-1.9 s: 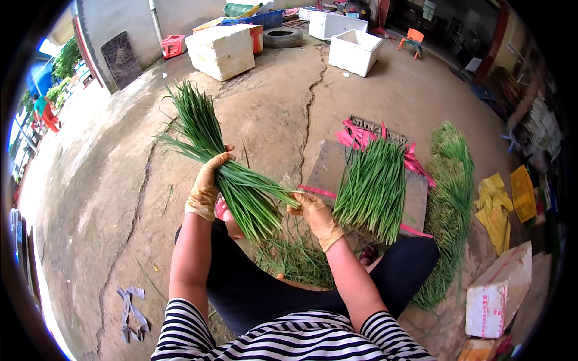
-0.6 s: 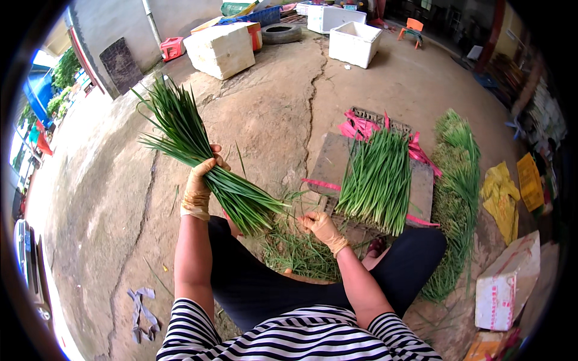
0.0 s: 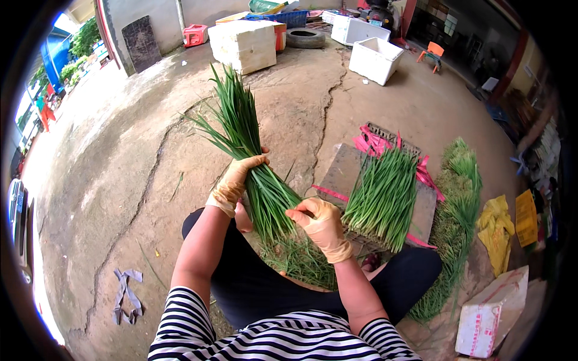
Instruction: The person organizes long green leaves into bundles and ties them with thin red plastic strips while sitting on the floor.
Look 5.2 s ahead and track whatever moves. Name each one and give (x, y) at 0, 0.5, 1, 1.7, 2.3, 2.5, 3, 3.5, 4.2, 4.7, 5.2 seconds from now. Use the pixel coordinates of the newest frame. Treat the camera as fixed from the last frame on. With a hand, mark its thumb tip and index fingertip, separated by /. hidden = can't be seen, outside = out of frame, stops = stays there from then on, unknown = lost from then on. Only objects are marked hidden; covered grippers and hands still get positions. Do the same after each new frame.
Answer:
bunch of long green leaves: (251, 161) (247, 159) (246, 158) (247, 162) (249, 163) (257, 167) (256, 168) (266, 175) (234, 159) (239, 161) (247, 163)
left hand: (263, 158)/(265, 152) (259, 151)/(260, 147) (254, 148)/(257, 145) (256, 151)/(259, 151) (259, 152)/(261, 151) (267, 157)/(269, 157) (266, 157)/(269, 158) (275, 164)/(278, 165) (241, 149)/(245, 143) (247, 156)/(251, 145) (258, 166)/(264, 152)
right hand: (291, 212)/(300, 210) (298, 248)/(304, 246) (315, 212)/(316, 207) (315, 198)/(317, 188) (305, 202)/(309, 192) (296, 197)/(301, 193) (296, 198)/(300, 196) (286, 191)/(290, 189) (317, 230)/(320, 229) (287, 222)/(290, 220) (288, 203)/(290, 204)

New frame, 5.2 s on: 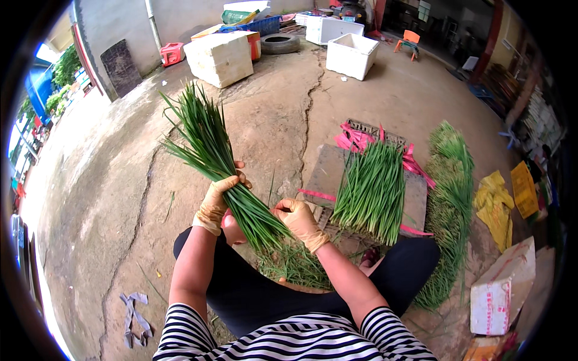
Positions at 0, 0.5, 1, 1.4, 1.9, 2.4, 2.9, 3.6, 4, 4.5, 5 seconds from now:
bunch of long green leaves: (226, 177) (217, 177) (204, 177) (198, 183) (198, 183) (187, 184) (263, 190) (315, 183) (313, 174) (302, 186) (291, 186)
left hand: (236, 178)/(242, 164) (222, 174)/(228, 161) (198, 180)/(208, 164) (189, 182)/(201, 166) (190, 182)/(200, 166) (174, 180)/(186, 163) (274, 194)/(274, 187) (286, 245)/(302, 242) (314, 253)/(314, 244) (311, 258)/(317, 248) (299, 244)/(313, 234)
right hand: (272, 210)/(275, 211) (308, 204)/(305, 212) (270, 215)/(269, 205) (264, 214)/(268, 214) (265, 219)/(271, 215) (295, 235)/(296, 232) (261, 231)/(262, 202) (304, 200)/(298, 195) (314, 201)/(311, 192) (314, 199)/(311, 199) (332, 195)/(331, 193)

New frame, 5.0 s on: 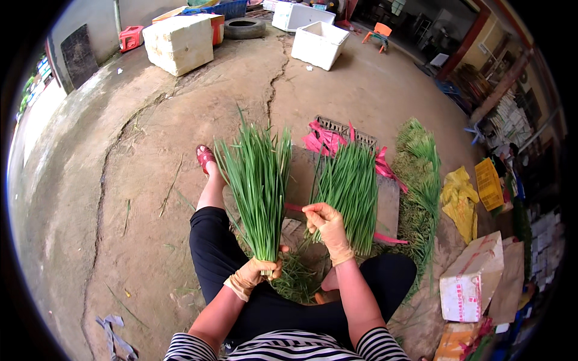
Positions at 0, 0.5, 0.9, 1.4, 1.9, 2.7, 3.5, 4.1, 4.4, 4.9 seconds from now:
bunch of long green leaves: (260, 200) (254, 203) (268, 197) (260, 215) (248, 213) (240, 215) (230, 221) (220, 219) (215, 217) (222, 215)
left hand: (275, 266)/(287, 251) (273, 275)/(279, 253) (284, 275)/(284, 259) (282, 292)/(288, 275) (276, 276)/(277, 262) (271, 265)/(271, 251) (252, 257)/(263, 250) (245, 261)/(254, 256) (244, 261)/(252, 256) (254, 265)/(257, 259)
right hand: (308, 213)/(306, 210) (307, 208)/(302, 215) (268, 264)/(263, 242) (273, 280)/(270, 260) (279, 255)/(273, 241) (266, 239)/(267, 241) (274, 257)/(275, 253) (291, 271)/(294, 263) (258, 268)/(260, 274) (266, 272)/(260, 264)

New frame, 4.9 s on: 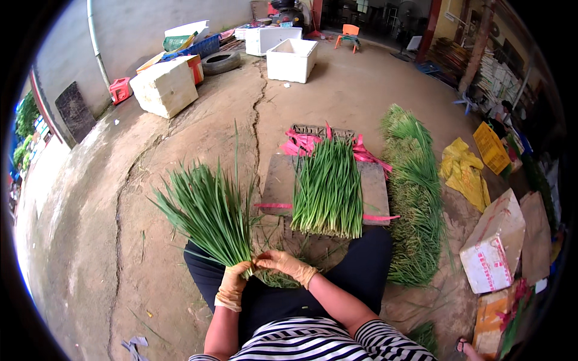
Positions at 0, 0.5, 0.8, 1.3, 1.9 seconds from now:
bunch of long green leaves: (215, 221) (265, 181) (267, 188) (262, 211) (254, 224)
left hand: (250, 262)/(252, 257) (273, 250)/(249, 228) (275, 249)/(247, 230) (253, 237)/(254, 231) (260, 238)/(277, 220)
right hand: (259, 264)/(255, 261) (254, 236)/(254, 229) (269, 236)/(267, 229) (271, 257)/(266, 249) (278, 266)/(264, 267)

